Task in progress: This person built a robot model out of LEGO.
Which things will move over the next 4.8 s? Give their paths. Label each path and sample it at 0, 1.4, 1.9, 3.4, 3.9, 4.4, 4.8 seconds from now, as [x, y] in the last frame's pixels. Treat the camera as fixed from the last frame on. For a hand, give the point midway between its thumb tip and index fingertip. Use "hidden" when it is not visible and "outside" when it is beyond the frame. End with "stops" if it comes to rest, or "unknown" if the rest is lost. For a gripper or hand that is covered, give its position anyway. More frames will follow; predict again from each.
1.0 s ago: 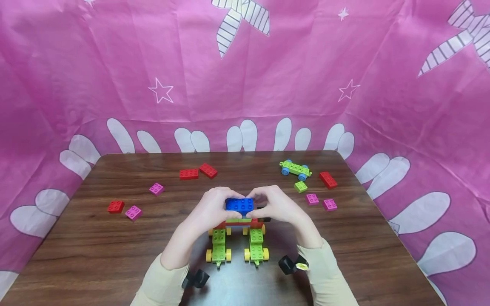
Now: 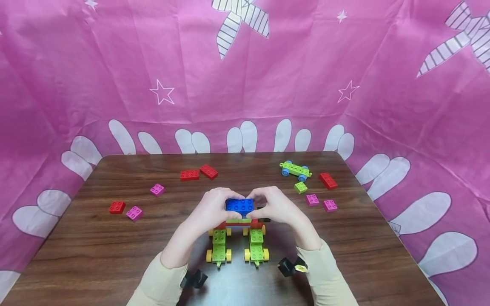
left hand: [248, 210] [247, 211] [236, 209] [232, 210] [206, 186] [191, 173] [195, 172]
right hand: [250, 212] [249, 212] [247, 211] [236, 208] stops

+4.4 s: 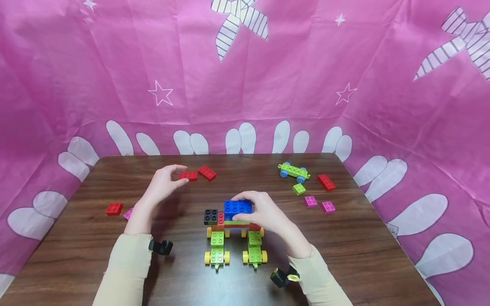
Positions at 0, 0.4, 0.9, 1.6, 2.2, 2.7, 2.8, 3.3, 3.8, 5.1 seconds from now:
red 2x4 LEGO brick: [188, 175] [188, 175] [189, 176] [191, 175] [190, 177] [193, 172] [196, 172] [208, 178] [219, 188] [228, 203]
left hand: [189, 175] [193, 173] [194, 176] [195, 176] [194, 178] [197, 174] [199, 174] [216, 179] [226, 190] [236, 208]

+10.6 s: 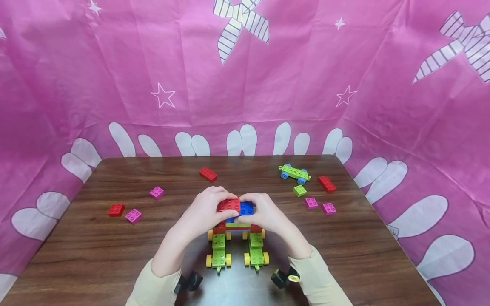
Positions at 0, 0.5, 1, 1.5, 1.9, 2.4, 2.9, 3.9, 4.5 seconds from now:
left hand: [242, 210] [242, 210] [241, 211] [238, 211] [239, 211] [235, 209] stops
right hand: [238, 214] [238, 213] [238, 214] [242, 213] [252, 207] [249, 189] [234, 178] [215, 177] [212, 180]

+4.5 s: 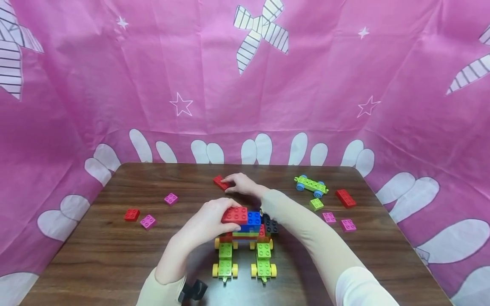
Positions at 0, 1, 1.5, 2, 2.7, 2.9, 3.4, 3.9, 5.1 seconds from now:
red 2x4 LEGO brick: [223, 183] [232, 185] [236, 187] [237, 187] [248, 184] [253, 184] [265, 195] [265, 213] [261, 216]
right hand: [226, 188] [238, 189] [241, 187] [240, 188] [250, 185] [254, 185] [263, 196] [263, 213] [260, 217]

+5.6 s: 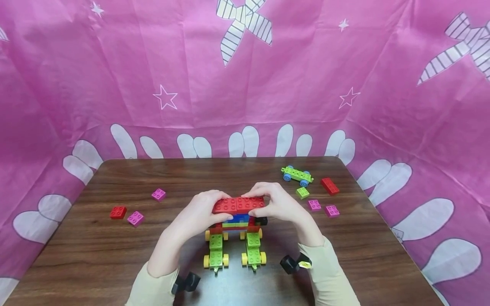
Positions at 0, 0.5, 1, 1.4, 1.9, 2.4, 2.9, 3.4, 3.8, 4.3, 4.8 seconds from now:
left hand: [236, 212] [237, 212] [236, 212] [236, 212] [236, 212] [236, 212] [236, 213] [236, 212] [230, 209] stops
right hand: [249, 208] [249, 208] [245, 208] [242, 208] [242, 208] [241, 209] [241, 209] [243, 208] [249, 200] [277, 184] [319, 170]

